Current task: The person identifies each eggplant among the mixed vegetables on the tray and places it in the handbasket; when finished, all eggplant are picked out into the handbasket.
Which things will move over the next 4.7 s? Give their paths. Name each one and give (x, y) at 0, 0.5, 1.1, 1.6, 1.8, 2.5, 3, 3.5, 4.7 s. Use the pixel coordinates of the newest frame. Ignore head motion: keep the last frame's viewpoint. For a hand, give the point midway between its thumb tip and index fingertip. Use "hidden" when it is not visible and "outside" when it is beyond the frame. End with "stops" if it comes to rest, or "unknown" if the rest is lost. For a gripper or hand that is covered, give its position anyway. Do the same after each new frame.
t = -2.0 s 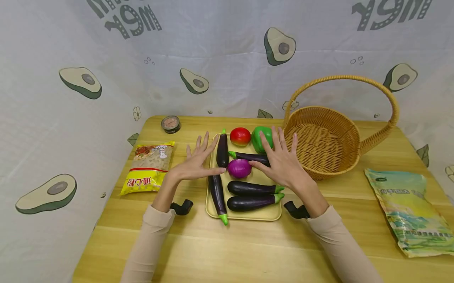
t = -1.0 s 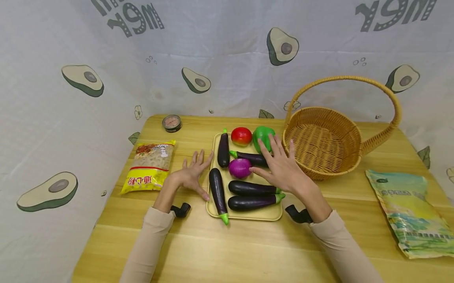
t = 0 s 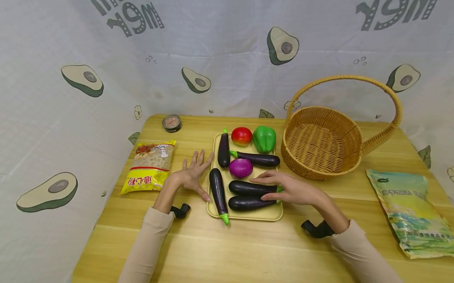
dark purple eggplant: (254, 189) (253, 189) (260, 187) (299, 141) (314, 134) (315, 132) stops
right hand: (264, 190) (263, 191) (272, 187) (315, 143) (328, 134) (328, 131) (331, 129) (331, 130) (321, 122)

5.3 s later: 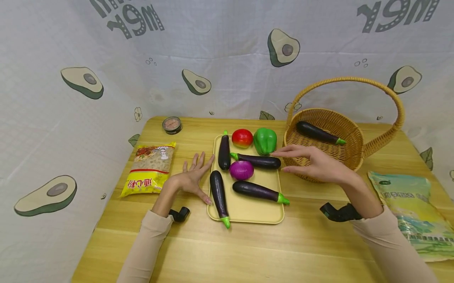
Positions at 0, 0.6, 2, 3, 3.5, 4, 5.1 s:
dark purple eggplant: (258, 191) (257, 191) (260, 193) (280, 164) (310, 130) (319, 132) (315, 140)
right hand: (287, 164) (268, 195) (269, 195) (296, 165) (326, 130) (327, 128) (324, 137)

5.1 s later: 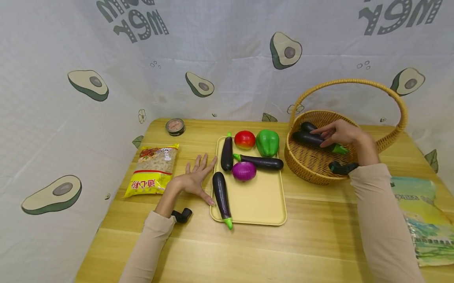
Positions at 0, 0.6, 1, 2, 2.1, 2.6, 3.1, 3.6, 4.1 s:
dark purple eggplant: (317, 141) (314, 144) (313, 144) (307, 144) stops
right hand: (326, 139) (325, 140) (322, 136) (280, 160) (277, 163) (270, 166) (268, 164) (268, 164) (272, 159)

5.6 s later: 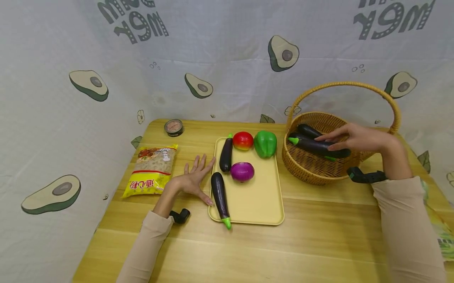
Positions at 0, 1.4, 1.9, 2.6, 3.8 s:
right hand: (331, 145) (329, 151) (329, 153) (319, 146) (225, 188)

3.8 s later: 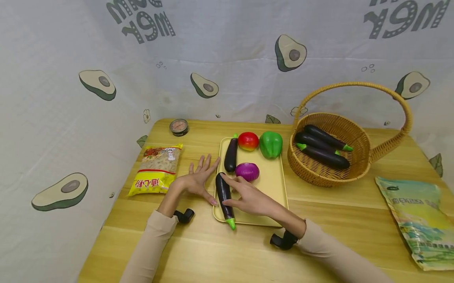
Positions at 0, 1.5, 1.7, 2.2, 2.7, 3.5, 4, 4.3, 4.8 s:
dark purple eggplant: (225, 199) (261, 171) (274, 163) (311, 143) (330, 145) (323, 156) (320, 159) stops
right hand: (230, 189) (264, 163) (277, 152) (316, 132) (332, 136) (322, 151) (320, 155) (322, 155) (323, 157)

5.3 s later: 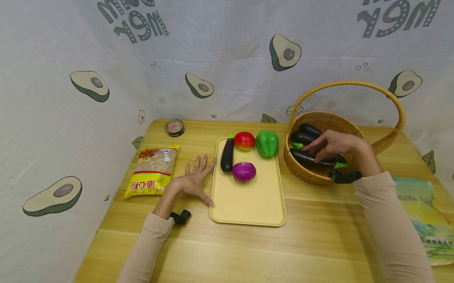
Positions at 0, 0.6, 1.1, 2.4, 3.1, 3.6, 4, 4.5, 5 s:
dark purple eggplant: (227, 154) (227, 154) (227, 154) (226, 157) (226, 157) (223, 153) (238, 151) (278, 140) (314, 135)
right hand: (317, 156) (307, 143) (271, 142) (233, 161) (231, 165) (228, 159) (242, 153) (283, 140) (319, 134)

